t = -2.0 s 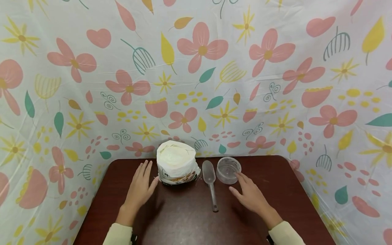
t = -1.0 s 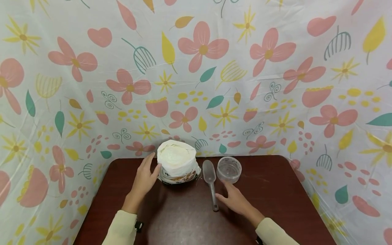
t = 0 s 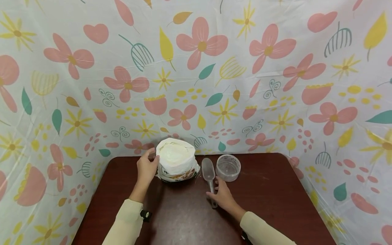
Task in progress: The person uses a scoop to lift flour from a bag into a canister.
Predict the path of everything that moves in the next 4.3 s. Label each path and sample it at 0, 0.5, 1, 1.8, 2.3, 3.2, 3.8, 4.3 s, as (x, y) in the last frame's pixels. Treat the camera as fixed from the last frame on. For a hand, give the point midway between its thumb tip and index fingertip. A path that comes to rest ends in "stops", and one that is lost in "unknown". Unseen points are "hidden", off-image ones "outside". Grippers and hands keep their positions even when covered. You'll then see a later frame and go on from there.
clear plastic scoop: (209, 178) (209, 178) (209, 178) (210, 178) (211, 177) (213, 177) (215, 170) (218, 166)
right hand: (218, 184) (218, 185) (216, 188) (219, 188) (222, 186) (225, 187) (231, 179) (236, 173)

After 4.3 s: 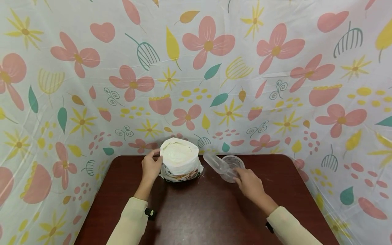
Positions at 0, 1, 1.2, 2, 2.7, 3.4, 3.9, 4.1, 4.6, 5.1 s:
clear plastic scoop: (222, 167) (224, 151) (223, 148) (216, 142) (208, 140) (204, 141) (202, 143) (202, 143) (200, 144) (197, 146)
right hand: (240, 174) (246, 156) (246, 153) (237, 139) (227, 136) (219, 136) (216, 137) (216, 137) (213, 140) (209, 141)

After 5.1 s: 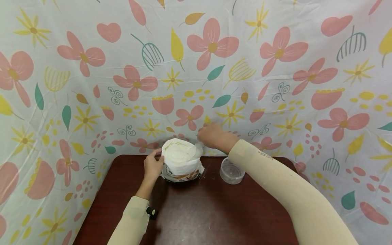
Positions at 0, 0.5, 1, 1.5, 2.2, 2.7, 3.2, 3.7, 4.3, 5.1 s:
right hand: (211, 142) (207, 144) (205, 144) (205, 146) (209, 145) (212, 144) (213, 145) (213, 146) (214, 149) (219, 148)

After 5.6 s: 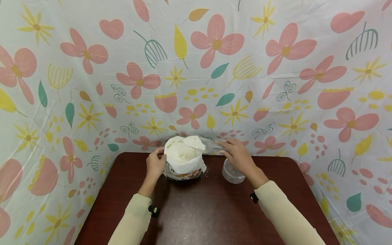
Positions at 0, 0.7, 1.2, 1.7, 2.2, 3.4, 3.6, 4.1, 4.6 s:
clear plastic scoop: (205, 144) (219, 145) (231, 147) (242, 151) (249, 159) (248, 166) stops
right hand: (225, 148) (240, 150) (252, 153) (264, 155) (271, 163) (267, 166) (265, 166) (263, 164) (263, 162)

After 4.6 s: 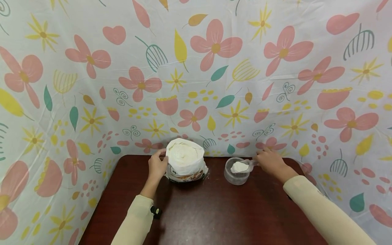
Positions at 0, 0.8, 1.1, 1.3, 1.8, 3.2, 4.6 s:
right hand: (264, 163) (261, 159) (261, 159) (260, 158) (260, 156) (268, 162) (263, 173)

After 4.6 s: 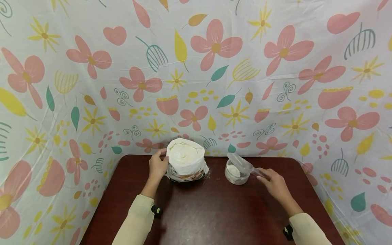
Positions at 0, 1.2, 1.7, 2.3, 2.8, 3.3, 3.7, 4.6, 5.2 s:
clear plastic scoop: (245, 167) (228, 155) (221, 147) (213, 144) (207, 144) (203, 146) (199, 147) (196, 151) (194, 153)
right hand: (264, 173) (248, 158) (241, 147) (230, 141) (222, 139) (215, 140) (210, 141) (207, 148) (204, 151)

